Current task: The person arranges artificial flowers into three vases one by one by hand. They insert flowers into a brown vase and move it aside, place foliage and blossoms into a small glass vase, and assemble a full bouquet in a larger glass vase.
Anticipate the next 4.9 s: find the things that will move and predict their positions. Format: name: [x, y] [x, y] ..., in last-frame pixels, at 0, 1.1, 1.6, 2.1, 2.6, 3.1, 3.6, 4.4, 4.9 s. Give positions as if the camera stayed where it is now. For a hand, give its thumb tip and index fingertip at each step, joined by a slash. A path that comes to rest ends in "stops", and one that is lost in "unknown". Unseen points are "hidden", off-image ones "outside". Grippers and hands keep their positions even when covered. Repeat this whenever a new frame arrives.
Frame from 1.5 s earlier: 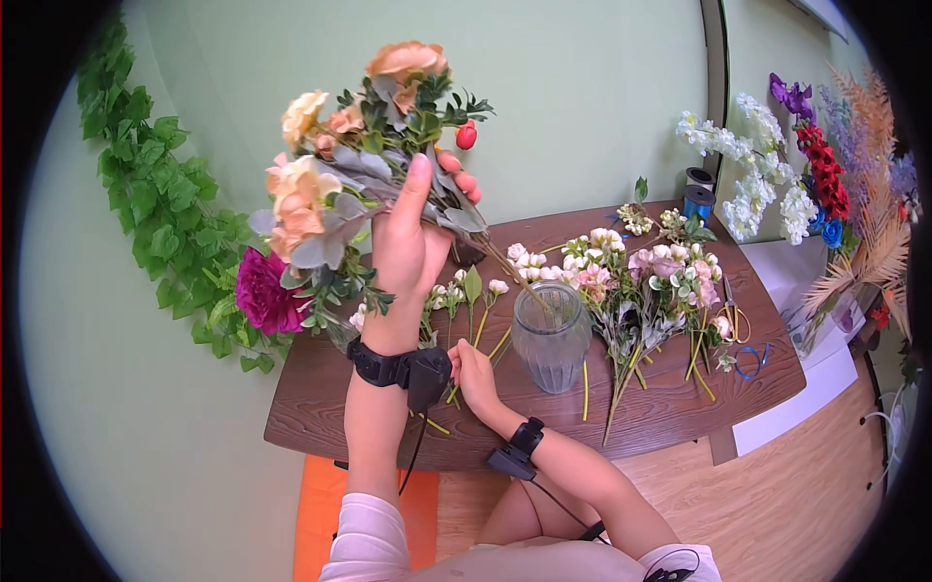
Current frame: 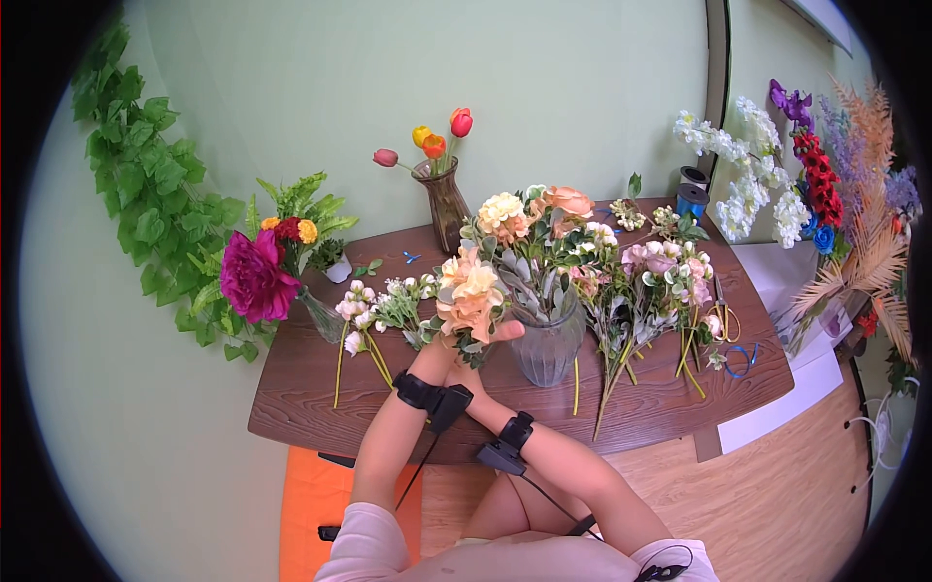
peach rose bouquet with gray leaves: [517, 262] [531, 254] stops
pink mixed flower bouquet: [633, 294] [633, 294] [633, 294] [633, 294] [633, 294] [638, 289] [647, 280] [671, 269] [716, 274]
left hand: [521, 314]/[501, 272] [519, 275]/[511, 257] [496, 318]/[497, 297] [437, 348]/[397, 330] [416, 346]/[389, 319] [488, 353]/[466, 316] [506, 376]/[490, 339] [631, 381]/[625, 338] [640, 380]/[636, 372]
right hand: [436, 356]/[434, 355] [433, 353]/[428, 366] [427, 358]/[424, 359] [444, 367]/[441, 368] [581, 381]/[575, 386] [606, 371]/[625, 379] [645, 346]/[645, 353] [665, 351]/[649, 359] [719, 369]/[689, 373]

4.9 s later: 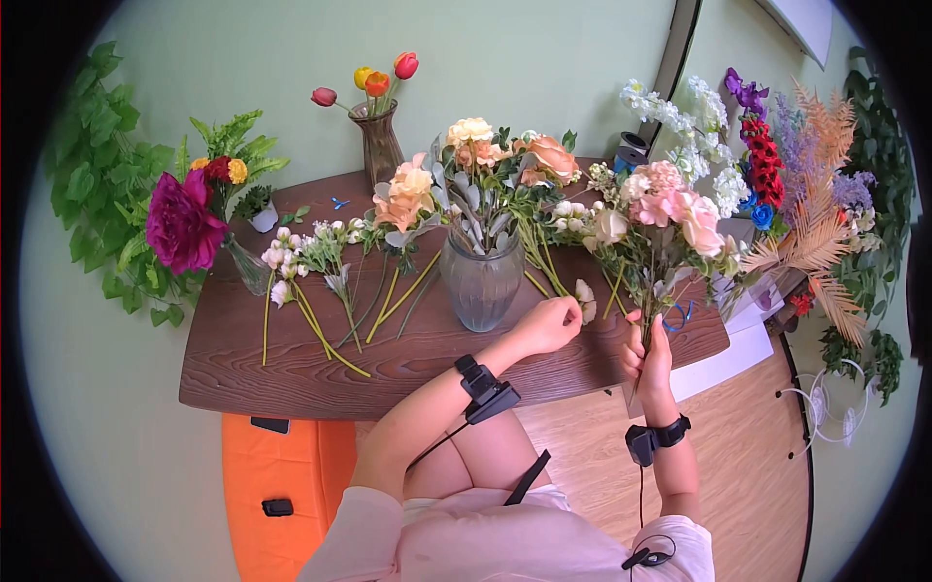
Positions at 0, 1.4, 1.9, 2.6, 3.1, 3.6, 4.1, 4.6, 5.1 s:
pink mixed flower bouquet: [658, 226] [624, 242] [572, 233] [563, 201] [540, 201] [536, 201] [524, 203] [531, 207] [532, 208]
white rose bunch with baby's breath: [651, 232] [651, 232] [651, 232] [651, 232] [654, 216] [663, 223] [683, 233] [682, 232] [685, 219]
pale pink ranunculus stem: hidden hidden [628, 261] [637, 250] [646, 256] [654, 262] [654, 262] [654, 262] [655, 236]
left hand: [580, 325]/[575, 317] [598, 285]/[607, 291] [570, 283]/[575, 289] [565, 254]/[573, 260] [547, 244]/[556, 254] [543, 247]/[553, 254] [531, 246]/[546, 251] [535, 255]/[545, 263] [530, 261]/[544, 270]
right hand: [663, 314]/[632, 317] [619, 328]/[604, 327] [611, 308]/[606, 304] [623, 262]/[616, 270] [628, 268]/[618, 276] [629, 267]/[618, 275] [646, 272]/[633, 279] [635, 271]/[623, 271] [654, 260]/[646, 263]

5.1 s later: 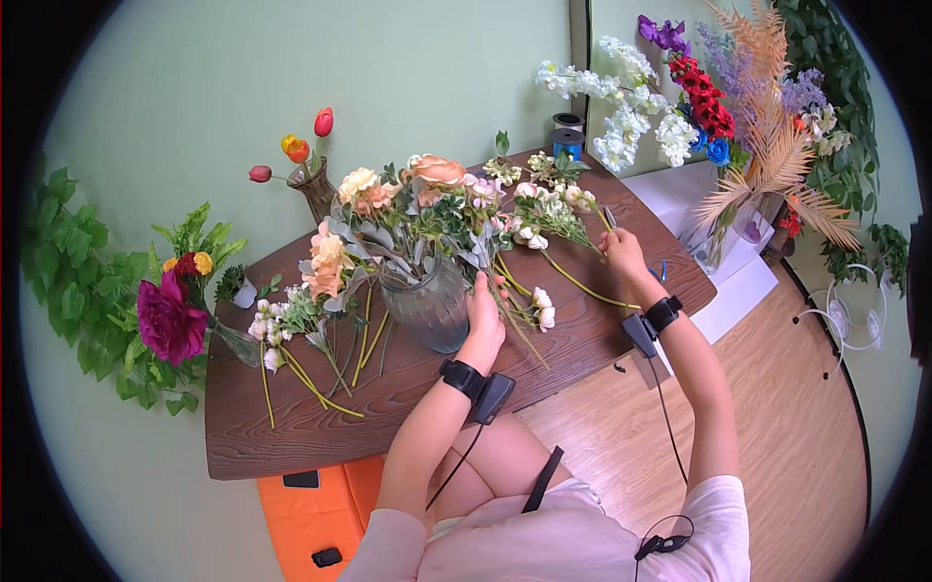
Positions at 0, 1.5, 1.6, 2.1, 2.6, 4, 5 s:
pink mixed flower bouquet: [469, 221] [462, 224] [463, 223] [467, 223] [470, 220] [519, 162] [546, 184]
white rose bunch with baby's breath: [553, 215] [553, 215] [553, 215] [553, 215] [553, 215] [577, 229] [625, 302]
pale pink ranunculus stem: [594, 211] hidden hidden [620, 231] stops
white ranunculus stem: hidden [572, 171] [578, 161] [552, 106] [512, 138] hidden hidden
left hand: [479, 272]/[495, 277] [470, 271]/[485, 278] [471, 271]/[486, 278] [476, 270]/[491, 280] [490, 271]/[497, 275] [535, 211]/[515, 206] [570, 242]/[518, 211]
right hand: [608, 233]/[601, 239] [584, 179]/[590, 180] [593, 169]/[599, 170] [582, 99]/[584, 95] [540, 124]/[540, 126] [594, 269]/[599, 254] [636, 360]/[640, 339]

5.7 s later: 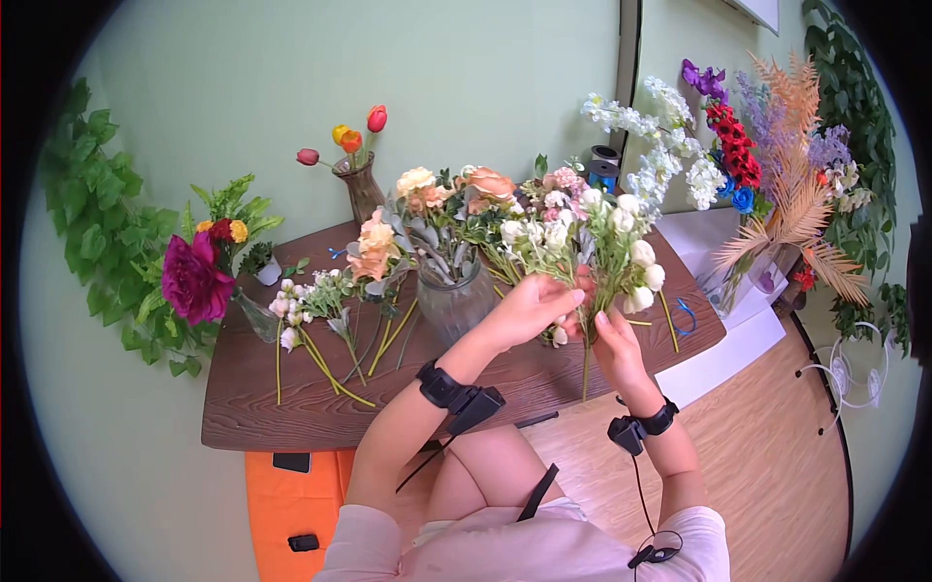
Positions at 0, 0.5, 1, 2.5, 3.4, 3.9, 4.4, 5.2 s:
white rose bunch with baby's breath: [590, 250] [554, 227] [486, 138] [435, 245] stops
white rose bunch with baby's breath: [331, 300] [331, 300] [331, 300] [331, 300] [315, 272] [246, 240] [227, 240] [672, 232]
left hand: [580, 297]/[590, 287] [510, 282]/[510, 256] [428, 284]/[420, 284] [423, 301]/[423, 272] [326, 306]/[319, 304] [285, 295]/[271, 285] [283, 343]/[282, 304] [491, 353]/[486, 329]
right hand: [599, 313]/[579, 293] [551, 261]/[543, 258] [481, 166]/[476, 187] [463, 257]/[469, 248] [518, 337]/[513, 329] [494, 364]/[486, 362] [448, 377]/[427, 330] [631, 266]/[629, 250]

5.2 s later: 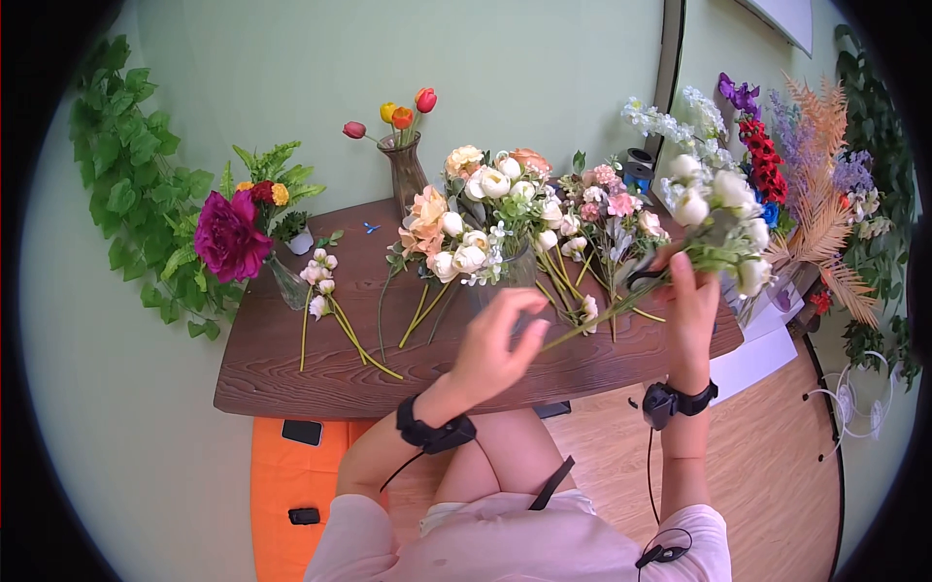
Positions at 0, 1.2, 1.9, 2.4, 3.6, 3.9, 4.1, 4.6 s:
peach rose bouquet with gray leaves: [454, 198] [423, 166] [428, 180] [429, 180] [434, 171] [434, 173] [433, 172] [431, 166]
white rose bunch with baby's breath: [488, 215] [457, 168] [455, 192] [443, 209] [436, 208] stops
white rose bunch with baby's breath: [711, 226] [585, 147] [526, 202] [501, 216] [494, 215] [490, 218] [490, 218] [487, 210]
cream ranunculus bunch: [550, 247] [550, 247] [550, 247] [550, 247] [548, 214] [563, 171] [572, 136] [578, 118]
left hand: [541, 322]/[539, 299] [491, 194]/[480, 181] [495, 249]/[489, 213] [473, 277]/[465, 242] [483, 254]/[473, 219] stops
right hand: [675, 251]/[672, 238] [545, 198]/[548, 189] [499, 243]/[513, 219] [478, 265]/[495, 212] [556, 265]/[558, 269] [561, 233]/[563, 237] [566, 221]/[566, 221] [569, 213]/[568, 210]

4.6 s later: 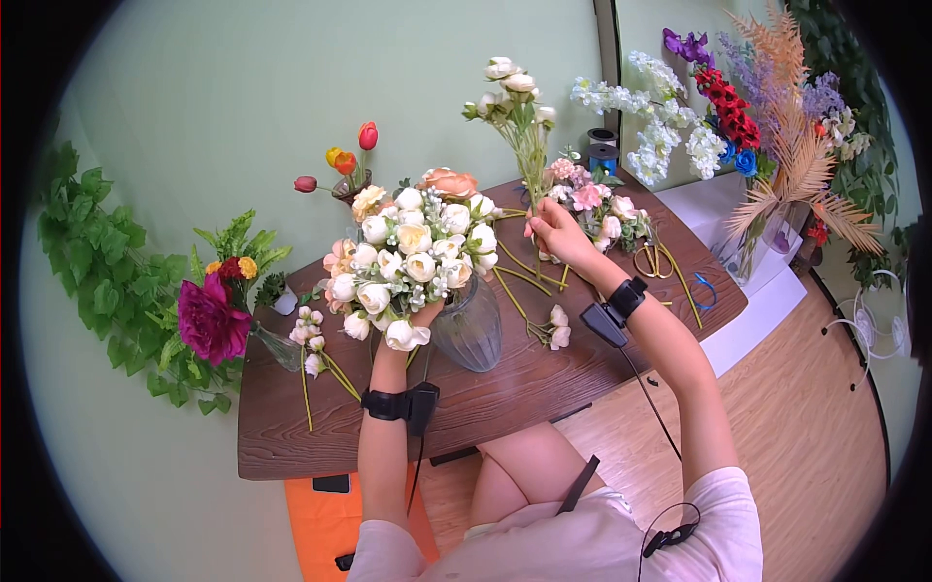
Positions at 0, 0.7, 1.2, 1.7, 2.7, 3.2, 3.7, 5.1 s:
peach rose bouquet with gray leaves: [373, 214] [367, 206] [346, 207] [334, 214] [341, 215] [344, 215] [348, 207] [339, 221]
white rose bunch with baby's breath: [381, 257] [376, 250] [358, 244] [351, 249] [361, 250] [363, 254] [366, 253] [360, 259]
white rose bunch with baby's breath: [430, 255] [428, 242] [409, 231] [392, 236] [404, 240] [403, 246] [404, 246] [397, 251]
cream ranunculus bunch: [517, 119] [647, 126] [566, 111] [471, 179] [476, 220] [479, 227] [473, 231] [465, 230]
pale pink ranunculus with curved stem: [612, 233] [612, 233] [612, 233] [612, 233] [612, 233] [612, 233] [612, 233] [605, 179]
right hand: [531, 221]/[530, 219] [575, 183]/[572, 189] [488, 208]/[499, 191] [446, 286]/[460, 233] [450, 304]/[447, 249] [469, 286]/[473, 237] [460, 287]/[460, 243] [579, 202]/[584, 190]

